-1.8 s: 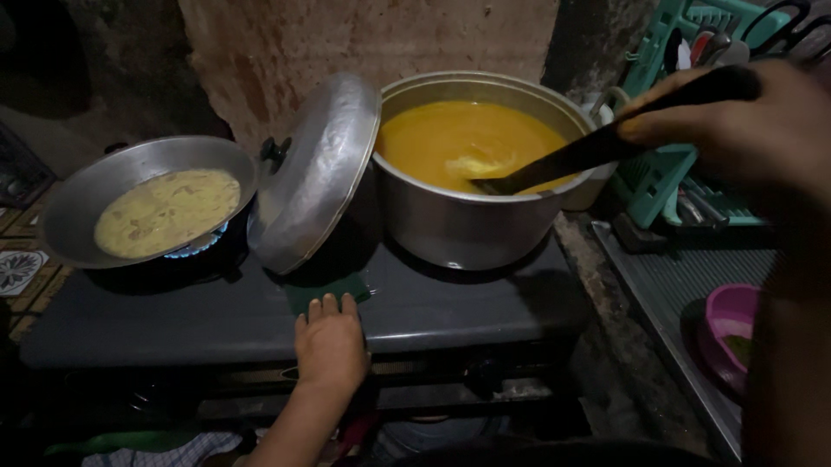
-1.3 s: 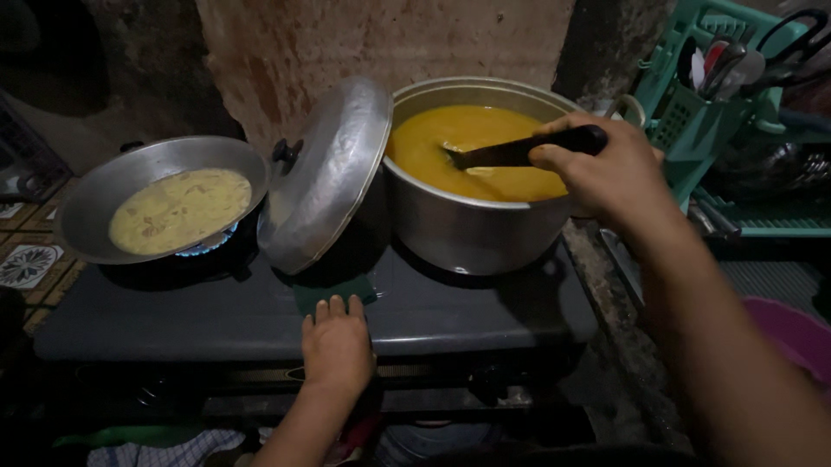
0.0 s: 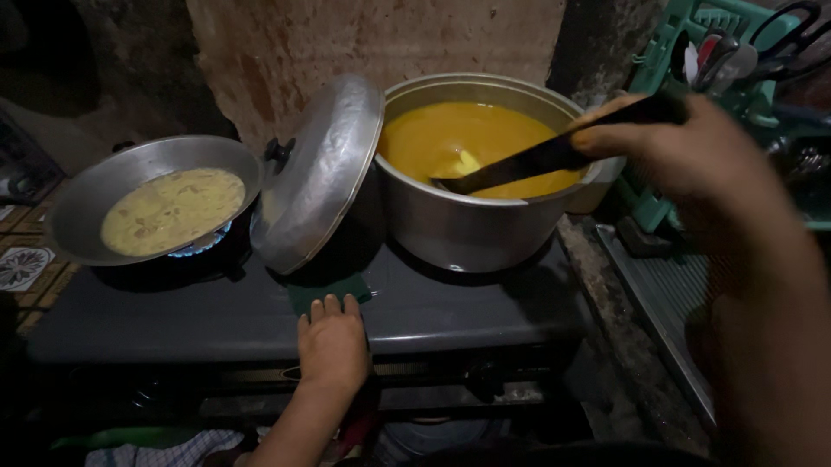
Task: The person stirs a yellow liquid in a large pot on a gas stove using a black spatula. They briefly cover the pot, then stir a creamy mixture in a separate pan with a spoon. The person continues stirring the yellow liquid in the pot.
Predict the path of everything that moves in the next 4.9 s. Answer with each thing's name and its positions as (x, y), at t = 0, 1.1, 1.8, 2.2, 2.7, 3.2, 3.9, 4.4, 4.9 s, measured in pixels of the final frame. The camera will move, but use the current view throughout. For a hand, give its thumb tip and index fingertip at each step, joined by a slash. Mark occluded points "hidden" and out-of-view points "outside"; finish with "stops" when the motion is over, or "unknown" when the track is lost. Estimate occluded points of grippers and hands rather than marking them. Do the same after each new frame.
black spatula: (552, 153) (648, 136) (520, 148) (533, 142) (638, 142) (560, 145) (567, 139) (653, 135) (529, 149)
right hand: (588, 141)/(587, 136) (688, 111)/(681, 111) (548, 142)/(549, 136) (550, 145)/(556, 129) (664, 124)/(661, 120) (594, 130)/(593, 126) (588, 138)/(596, 129) (687, 99)/(675, 102) (558, 143)/(557, 133)

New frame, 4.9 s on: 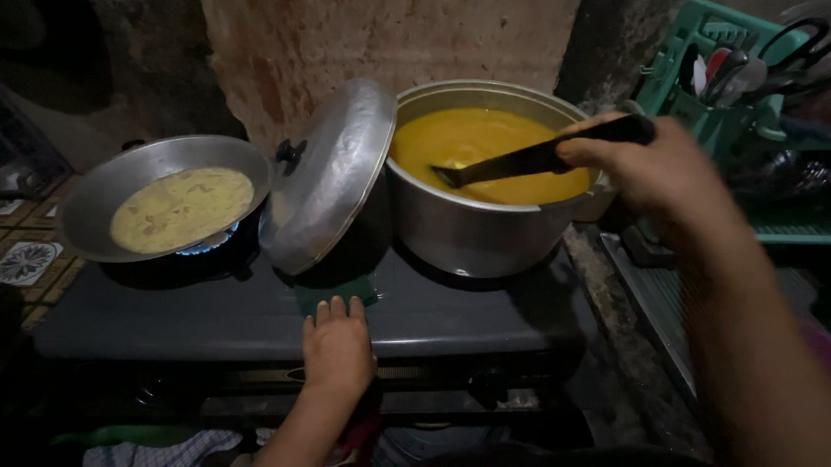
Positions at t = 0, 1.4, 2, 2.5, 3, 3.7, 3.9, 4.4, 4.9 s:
black spatula: (539, 157) (553, 164) (576, 157) (643, 152) (519, 152) (624, 160) (630, 168) (505, 153) (540, 150)
left hand: (364, 354)/(350, 299) (358, 350)/(350, 304) (365, 352)/(352, 299) (368, 354)/(353, 300) (366, 358)/(352, 297) (353, 334)/(349, 315) (355, 334)/(351, 316) (353, 332)/(355, 326) (350, 338)/(354, 325)
right hand: (568, 151)/(567, 142) (589, 162)/(591, 158) (591, 165)/(600, 149) (661, 128)/(657, 123) (539, 152)/(543, 139) (661, 158)/(670, 146) (667, 156)/(667, 148) (533, 144)/(530, 137) (555, 149)/(567, 138)

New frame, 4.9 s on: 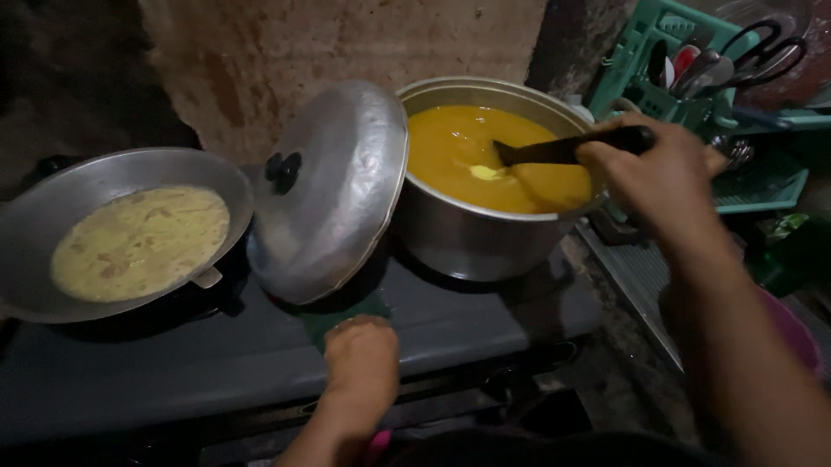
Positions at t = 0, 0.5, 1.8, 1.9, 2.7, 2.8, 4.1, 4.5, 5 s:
black spatula: (566, 150) (648, 176) (663, 118) (664, 116) (660, 117) (659, 116) (686, 104) (696, 96) (810, 14)
domed aluminum pot lid: (326, 192) (326, 192) (326, 192) (326, 192) (326, 192) (326, 192) (327, 194) (340, 170) (437, 106)
left hand: (374, 355)/(375, 341) (371, 346)/(369, 337) (371, 340)/(368, 332) (370, 349)/(365, 334) (374, 353)/(367, 335) (373, 357)/(366, 336) (284, 169)/(283, 158) (292, 133)/(292, 112) (427, 46)/(433, 12)
right hand: (585, 149)/(592, 137) (681, 170)/(675, 157) (786, 50)/(760, 46) (786, 46)/(760, 43) (789, 36)/(763, 31) (789, 33)/(763, 28) outside/(812, 20) outside/(822, 19) outside

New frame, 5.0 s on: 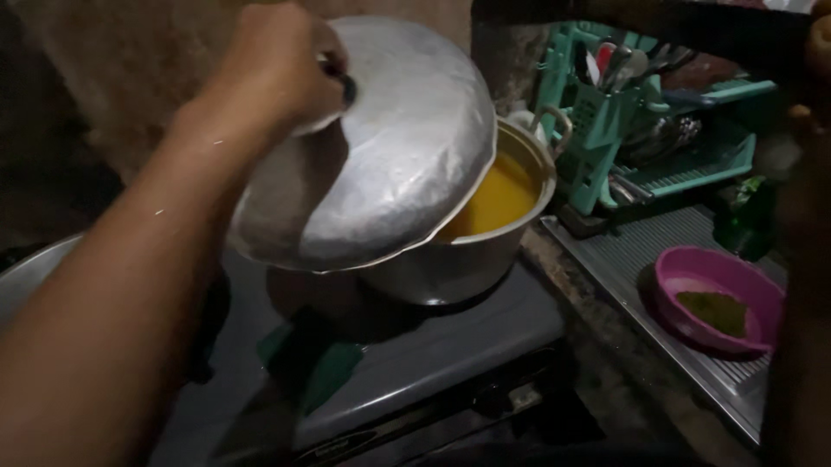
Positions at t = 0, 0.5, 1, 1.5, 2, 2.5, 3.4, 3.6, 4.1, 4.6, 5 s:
black spatula: (662, 18) (671, 74) (643, 89) (526, 145) (517, 150) (517, 147) (303, 86) stops
domed aluminum pot lid: (364, 145) (432, 155) (445, 167) (440, 166) (436, 163) (434, 165) (419, 142) stops
left hand: (340, 93)/(340, 61) (457, 110)/(453, 85) (454, 122)/(457, 108) (454, 118)/(462, 95) (459, 135)/(458, 111) (480, 158)/(459, 142) (523, 104)/(527, 91) (488, 115)/(498, 94) (459, 141)/(461, 114) (547, 219)/(543, 195) (294, 296)/(310, 301)
right hand: (774, 65)/(758, 44) (723, 106)/(744, 78) (689, 127)/(693, 106) (559, 218)/(546, 181) (585, 235)/(546, 152) (591, 223)/(569, 142) (688, 83)/(684, 59) (678, 74)/(674, 53) (727, 12)/outside unknown

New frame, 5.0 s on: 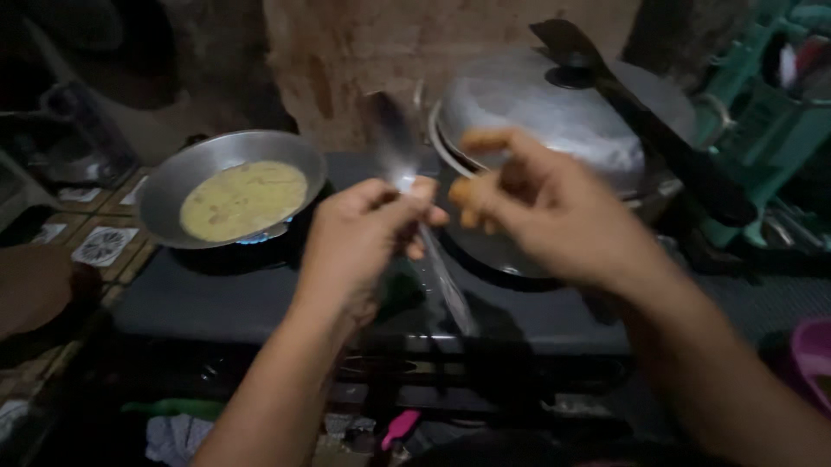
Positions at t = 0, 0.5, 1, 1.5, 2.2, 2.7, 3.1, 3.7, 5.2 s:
metal spoon: (415, 208) (254, 209) (329, 156) (299, 174) (297, 162) (318, 186) (290, 159) (254, 163) (287, 153)
left hand: (428, 184)/(435, 199) (265, 202)/(276, 212) (145, 183)/(133, 180) (135, 175)/(131, 173) (130, 170)/(125, 165) (134, 168)/(131, 162) (136, 168)/(133, 163) (123, 172)/(121, 168) (170, 173)/(166, 165)
right hand: (467, 193)/(461, 150) (324, 234)/(320, 238) (344, 163)/(349, 158) (319, 180)/(315, 173) (309, 192)/(316, 168) (324, 190)/(335, 187) (315, 173)/(308, 153) (288, 170)/(270, 162) (318, 199)/(308, 156)

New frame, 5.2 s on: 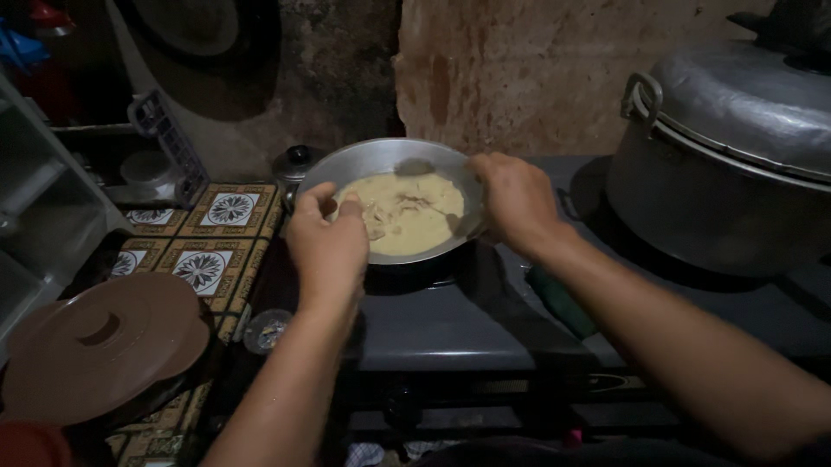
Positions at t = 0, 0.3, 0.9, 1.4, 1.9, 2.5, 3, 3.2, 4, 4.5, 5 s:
metal spoon: (448, 167) (460, 183) (537, 179) (642, 219) (627, 260) (565, 265) (529, 286) (521, 284) (552, 279) (744, 271) (744, 271)
dark green folded cloth: (561, 301) (561, 301) (561, 301) (545, 236) (501, 257) (582, 263) stops
left hand: (351, 194)/(332, 185) (365, 197)/(348, 187) (488, 166)/(485, 162) (590, 272)/(570, 242) (541, 289)/(513, 251) (555, 300)/(557, 300) (517, 315)/(516, 315) (509, 316)/(507, 316) (547, 315)/(512, 306) (799, 180)/(764, 194) outside
right hand: (481, 216)/(472, 169) (492, 223)/(485, 182) (594, 201)/(564, 195) (644, 265)/(614, 246) (638, 297)/(604, 281) (563, 313)/(541, 285) (589, 337)/(560, 321) (636, 342)/(611, 333) (734, 329)/(704, 325) outside outside

